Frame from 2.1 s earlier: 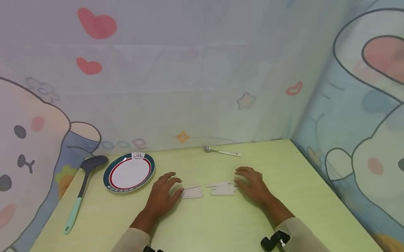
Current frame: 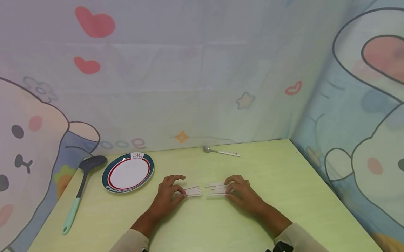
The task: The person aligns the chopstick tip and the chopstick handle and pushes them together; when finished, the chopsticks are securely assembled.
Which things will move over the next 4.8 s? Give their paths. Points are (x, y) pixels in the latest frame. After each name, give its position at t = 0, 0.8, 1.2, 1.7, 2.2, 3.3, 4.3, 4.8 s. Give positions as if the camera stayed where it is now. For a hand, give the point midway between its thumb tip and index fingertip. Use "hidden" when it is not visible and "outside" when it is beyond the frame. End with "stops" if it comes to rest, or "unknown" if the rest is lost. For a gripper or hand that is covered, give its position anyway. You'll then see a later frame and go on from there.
white chopstick tip: (191, 196) (191, 195) (192, 195) (192, 195) (192, 195) (193, 196) (198, 197) (200, 197)
left hand: (185, 192) (187, 192) (187, 191) (187, 190) (187, 190) (187, 191) (196, 193) (198, 193)
right hand: (223, 191) (222, 191) (221, 191) (222, 190) (222, 191) (221, 191) (215, 191) (214, 193)

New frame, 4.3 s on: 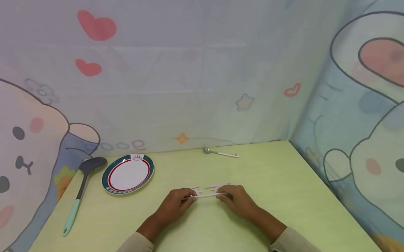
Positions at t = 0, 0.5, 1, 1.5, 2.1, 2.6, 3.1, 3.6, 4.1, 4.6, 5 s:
left hand: (196, 194) (198, 194) (195, 193) (192, 197) (189, 193) (187, 193) (187, 194) (187, 190) stops
right hand: (214, 192) (214, 194) (216, 193) (220, 194) (222, 190) (222, 190) (222, 190) (222, 189) (220, 186) stops

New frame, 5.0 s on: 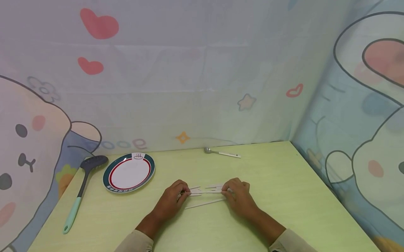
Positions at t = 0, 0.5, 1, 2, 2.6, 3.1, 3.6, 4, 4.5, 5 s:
white chopstick tip: (193, 193) (196, 195) (200, 198) (200, 201) (201, 203) (201, 202) (201, 203) (201, 204) (197, 205) (197, 205)
white chopstick handle: (216, 193) (214, 195) (214, 197) (216, 198) (215, 201) (216, 201) (216, 201) (217, 202) stops
left hand: (189, 189) (194, 192) (198, 194) (198, 195) (199, 199) (199, 199) (198, 198) (198, 199) (190, 191) (188, 192)
right hand: (219, 188) (214, 190) (214, 193) (217, 191) (216, 196) (216, 196) (217, 197) (217, 197) (221, 186) (222, 189)

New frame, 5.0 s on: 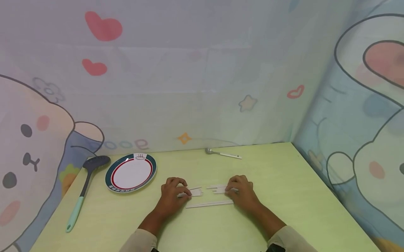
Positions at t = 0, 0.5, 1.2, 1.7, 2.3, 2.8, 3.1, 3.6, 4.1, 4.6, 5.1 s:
white chopstick tip: (191, 195) (191, 195) (192, 196) (191, 189) (194, 191) (196, 193) (197, 194) (198, 195) (201, 195) (200, 193) (198, 196)
white chopstick handle: (222, 193) (223, 193) (223, 194) (223, 190) (219, 192) (216, 193) (214, 194) (214, 195) (214, 195) (218, 191) (218, 193)
left hand: (189, 192) (190, 192) (189, 192) (190, 185) (193, 188) (196, 191) (197, 192) (197, 192) (201, 192) (199, 190) (196, 192)
right hand: (223, 189) (223, 190) (223, 189) (222, 185) (215, 189) (214, 190) (213, 192) (212, 192) (213, 192) (217, 187) (221, 188)

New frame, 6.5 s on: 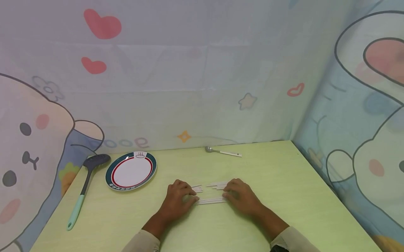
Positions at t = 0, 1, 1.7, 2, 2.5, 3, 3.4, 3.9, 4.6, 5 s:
white chopstick handle: (222, 189) (222, 189) (225, 190) (225, 190) (223, 187) (220, 192) (216, 193) (214, 194) (214, 195) (218, 192)
left hand: (196, 194) (192, 189) (191, 190) (191, 189) (194, 185) (197, 188) (199, 190) (199, 191) (203, 192) (201, 189)
right hand: (221, 190) (225, 185) (224, 186) (225, 184) (221, 182) (215, 189) (213, 190) (212, 191) (212, 193) (214, 188)

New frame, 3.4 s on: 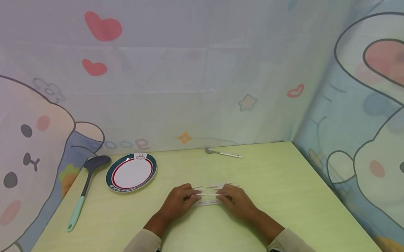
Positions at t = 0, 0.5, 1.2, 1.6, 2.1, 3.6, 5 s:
right hand: (214, 192) (213, 193) (213, 194) (214, 189) (221, 188) (218, 196) (224, 185)

